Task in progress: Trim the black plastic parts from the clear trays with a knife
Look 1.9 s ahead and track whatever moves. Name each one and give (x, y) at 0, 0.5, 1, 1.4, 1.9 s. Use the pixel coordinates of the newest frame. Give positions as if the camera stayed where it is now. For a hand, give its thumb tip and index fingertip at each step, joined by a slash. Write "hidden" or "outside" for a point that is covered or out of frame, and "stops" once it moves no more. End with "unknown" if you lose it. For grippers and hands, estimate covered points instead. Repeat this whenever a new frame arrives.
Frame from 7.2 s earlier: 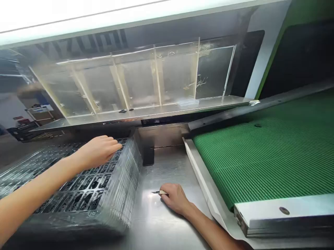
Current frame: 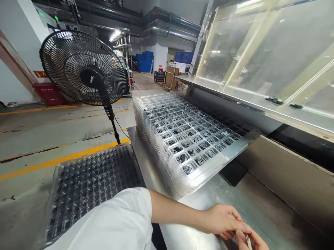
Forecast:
left hand: (263, 236)/(240, 221) (244, 218)/(239, 223) (241, 220)/(238, 219) (240, 219)/(242, 224) (236, 217)/(239, 219)

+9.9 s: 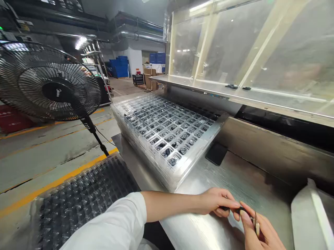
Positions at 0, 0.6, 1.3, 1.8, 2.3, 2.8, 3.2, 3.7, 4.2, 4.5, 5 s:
craft knife with pale handle: (256, 225) (261, 226) (266, 226) (270, 231) (268, 229) (266, 228) (265, 225) (263, 224) (250, 214) (245, 212) (247, 213)
small black plastic part: (240, 210) (239, 206) (240, 206) (243, 209) (244, 215) (244, 214) (245, 212) (243, 210) (241, 202) stops
left hand: (242, 206)/(237, 213) (243, 206)/(238, 204) (243, 212)/(242, 206) (246, 210)/(247, 208) (248, 215)/(249, 215) (248, 214)/(249, 216) (249, 215)/(248, 214) (249, 216)/(248, 212) (244, 205)/(246, 204) (243, 204)/(246, 202) (243, 204)/(246, 201)
right hand: (243, 212)/(240, 205) (247, 213)/(244, 205) (245, 211)/(245, 213) (247, 214)/(251, 212) (249, 215)/(252, 209) (249, 213)/(250, 208) (249, 214)/(247, 209) (247, 213)/(247, 208) (256, 219)/(245, 212) (248, 214)/(241, 217) (247, 214)/(243, 217)

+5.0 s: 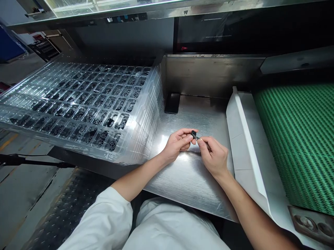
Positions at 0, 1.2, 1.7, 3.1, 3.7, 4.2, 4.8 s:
craft knife with pale handle: (200, 140) (201, 138) (208, 141) (210, 142) (210, 141) (211, 140) (213, 140)
left hand: (194, 136)/(197, 131) (194, 136)/(198, 131) (199, 142)/(203, 137) (199, 140)/(201, 137) (197, 141)/(201, 138) (196, 141)/(202, 138) (195, 137)/(198, 134)

